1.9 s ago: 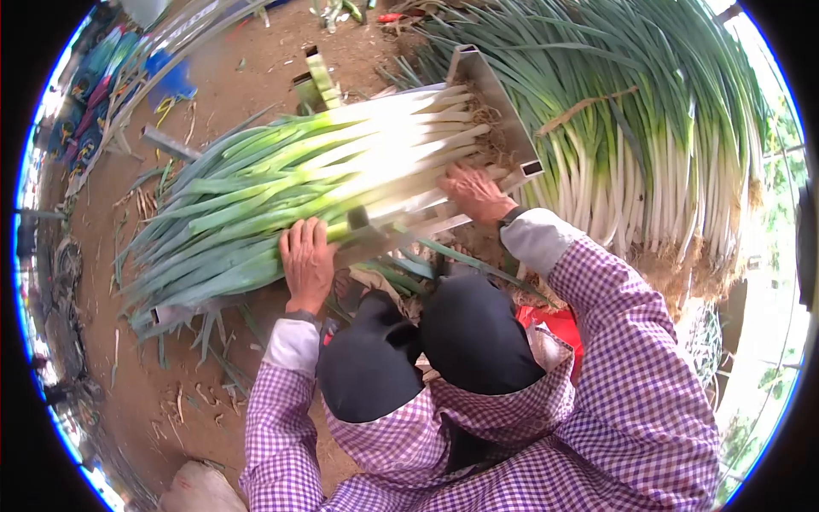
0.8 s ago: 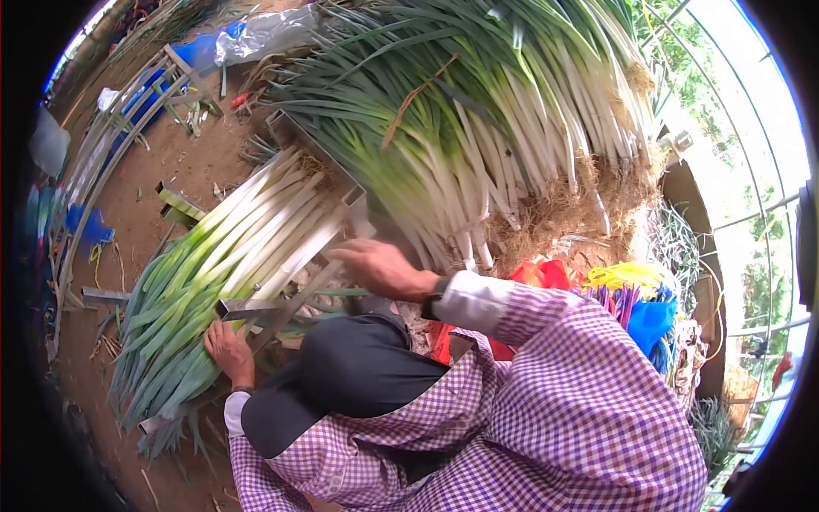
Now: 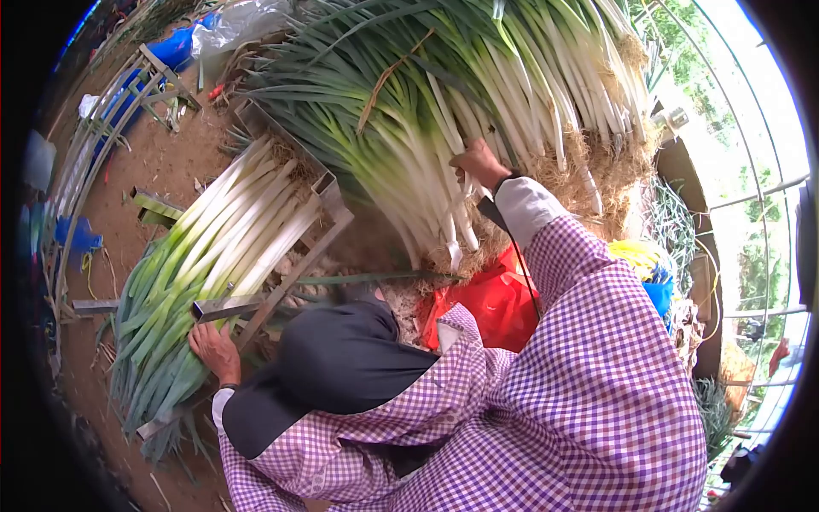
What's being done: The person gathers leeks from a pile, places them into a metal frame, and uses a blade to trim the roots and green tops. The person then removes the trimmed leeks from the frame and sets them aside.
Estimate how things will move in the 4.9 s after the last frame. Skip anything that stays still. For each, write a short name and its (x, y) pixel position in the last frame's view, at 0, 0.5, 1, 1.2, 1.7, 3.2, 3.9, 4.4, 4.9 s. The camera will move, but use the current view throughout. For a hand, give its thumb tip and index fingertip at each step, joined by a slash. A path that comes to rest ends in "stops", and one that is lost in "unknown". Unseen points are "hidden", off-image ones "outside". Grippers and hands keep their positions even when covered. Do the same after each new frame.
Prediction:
bunch of leeks: (442, 108) (428, 121) (424, 124) (424, 122) (410, 110) hidden (208, 303) (193, 320) (189, 320)
left hand: (224, 325)/(209, 318) (224, 323)/(209, 315) (224, 324)/(210, 317) (223, 322)/(208, 316) (225, 326)/(210, 320) (227, 325)/(211, 318) (226, 327)/(213, 315) (165, 350)/(173, 345) (108, 386)/(106, 387)
right hand: (451, 158)/(458, 155) (438, 183)/(451, 181) (425, 207)/(440, 201) (424, 206)/(437, 197) (413, 201)/(417, 201) unknown

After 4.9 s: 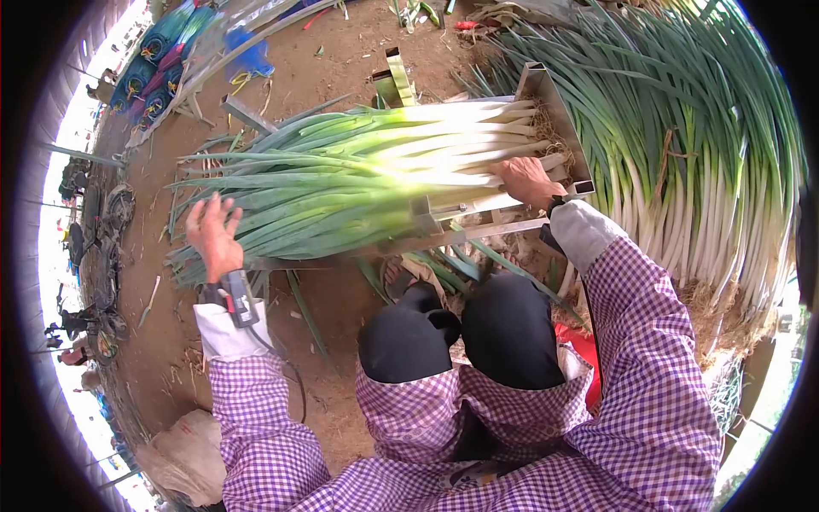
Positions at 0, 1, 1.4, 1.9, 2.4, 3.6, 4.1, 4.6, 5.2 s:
bunch of leeks: (371, 201) (425, 174) (433, 176) (433, 177) (428, 171) hidden hidden hidden hidden
left hand: (214, 194)/(207, 192) (379, 210)/(363, 163) (379, 202)/(362, 165) (379, 201)/(365, 163) (375, 202)/(374, 163) (378, 199)/(371, 170) (367, 200)/(378, 167) stops
right hand: (508, 177)/(506, 179) (521, 153)/(505, 138) (498, 200)/(491, 187) (506, 190)/(498, 178) (512, 169)/(504, 166) (511, 173)/(506, 163) (495, 185)/(512, 157) (603, 236)/(622, 214) (645, 302)/(636, 295)

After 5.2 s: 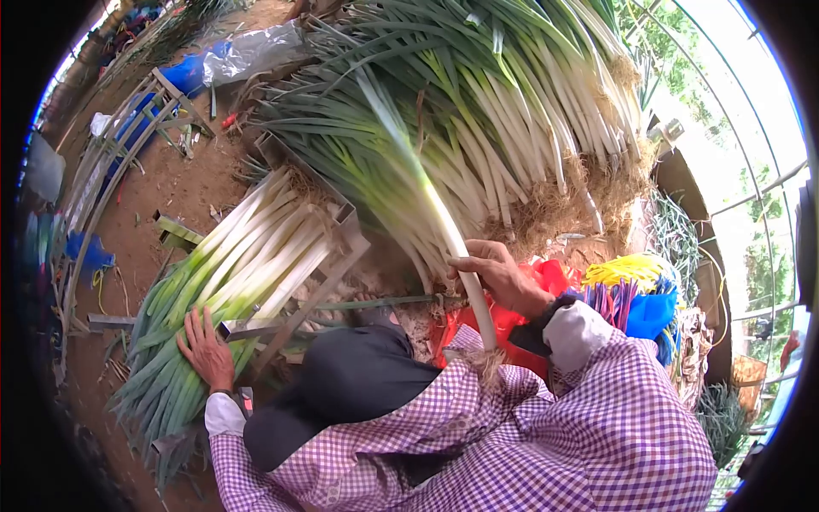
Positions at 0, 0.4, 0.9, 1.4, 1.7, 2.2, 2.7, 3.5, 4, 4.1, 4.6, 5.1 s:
single thick leek: (416, 169) (420, 182) (316, 164) (123, 277) (213, 322) (223, 343) (226, 346) hidden hidden hidden hidden hidden
left hand: (215, 341)/(201, 307) (219, 335)/(202, 310) (223, 330)/(202, 311) (224, 329)/(202, 311) (225, 328)/(201, 310) (229, 334)/(201, 318) (255, 382)/(234, 367) (217, 339)/(194, 321) (215, 344)/(195, 320) stops
right hand: (458, 263)/(449, 263) (485, 262)/(468, 250) (475, 300)/(420, 265) (243, 273)/(211, 237) (268, 269)/(260, 263) (289, 277)/(274, 271) (289, 286)/(275, 272) (295, 284)/(274, 270) (431, 231)/(437, 210) (440, 221)/(446, 201) (455, 217)/(467, 183) (465, 193)/(468, 166)

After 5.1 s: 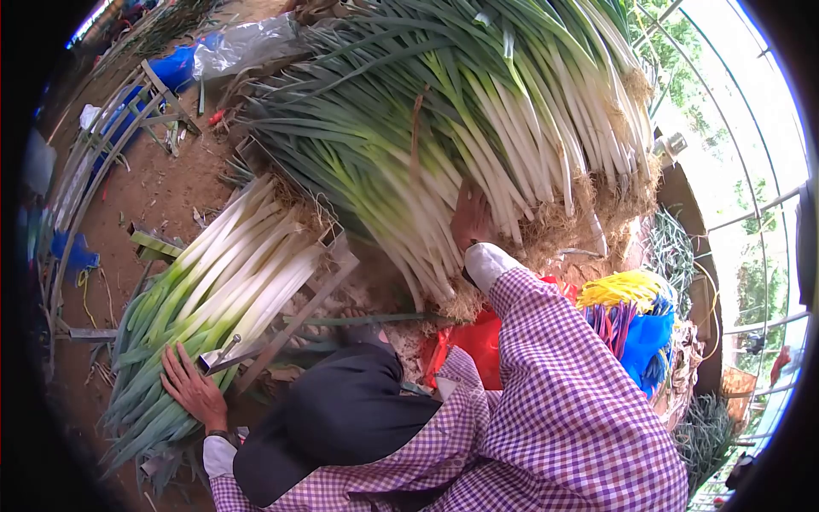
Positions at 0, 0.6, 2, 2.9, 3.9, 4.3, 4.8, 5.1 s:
bunch of leeks: (429, 164) (391, 175) (60, 303) (156, 326) (148, 324) (166, 321) (148, 322) (152, 323)
left hand: (195, 372)/(173, 342) (196, 371)/(174, 345) (202, 366)/(173, 349) (146, 401)/(134, 393) (109, 337)/(112, 361) (94, 436)/(92, 444) (139, 406)/(131, 398) unknown
right hand: (464, 208)/(468, 179) (450, 232)/(449, 197) (173, 354)/(122, 292) (243, 258)/(207, 252) (234, 259)/(199, 258) (235, 256)/(205, 257) (239, 264)/(209, 251) (240, 263)/(210, 249)

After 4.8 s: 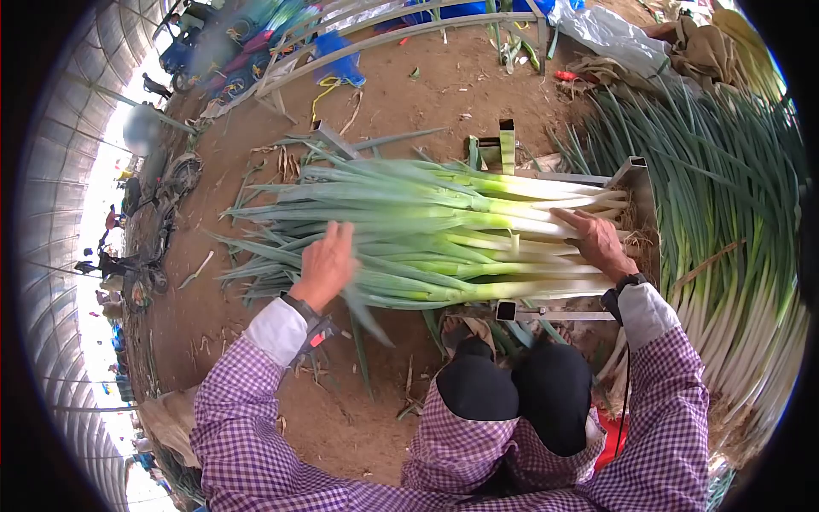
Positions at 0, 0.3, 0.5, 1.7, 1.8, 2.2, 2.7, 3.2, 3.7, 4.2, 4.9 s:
bunch of leeks: (445, 205) (442, 206) (442, 205) (500, 215) (501, 211) (498, 212) (491, 208) (505, 203) (503, 201) (510, 204) hidden
left hand: (348, 249)/(346, 236) (198, 241)/(196, 242) (131, 290)/(131, 292) (409, 229)/(409, 192) (409, 230)/(408, 193) (412, 232)/(409, 196) (443, 222)/(429, 189) (443, 223)/(433, 195) (459, 217)/(450, 190) stops
right hand: (567, 244)/(555, 210) (567, 244)/(556, 210) (566, 244)/(555, 210) (568, 244)/(572, 212) (570, 236)/(572, 206) (575, 227)/(574, 210) (588, 221)/(586, 206) (568, 224)/(574, 204) (566, 226)/(571, 208) (584, 215)/(593, 212) (581, 222)/(587, 219)

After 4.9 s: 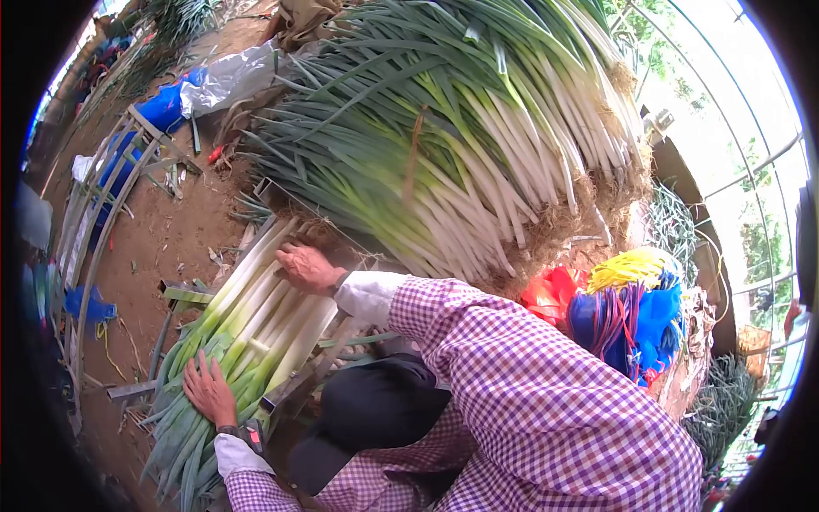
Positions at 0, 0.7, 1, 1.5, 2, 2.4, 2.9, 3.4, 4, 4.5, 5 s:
pair of leeks: hidden hidden (466, 144) (453, 139) (452, 146) (430, 163) (413, 198) (394, 174) (251, 163) (114, 320) (187, 346)
right hand: (275, 272)/(278, 263) (463, 263)/(466, 254) (486, 220)/(489, 196) (481, 194)/(484, 179) (485, 192)/(485, 178) (457, 237)/(454, 229) (454, 251)/(455, 245) (447, 244)/(440, 230) (351, 246)/(341, 212) (203, 319)/(185, 305) (248, 297)/(238, 288)

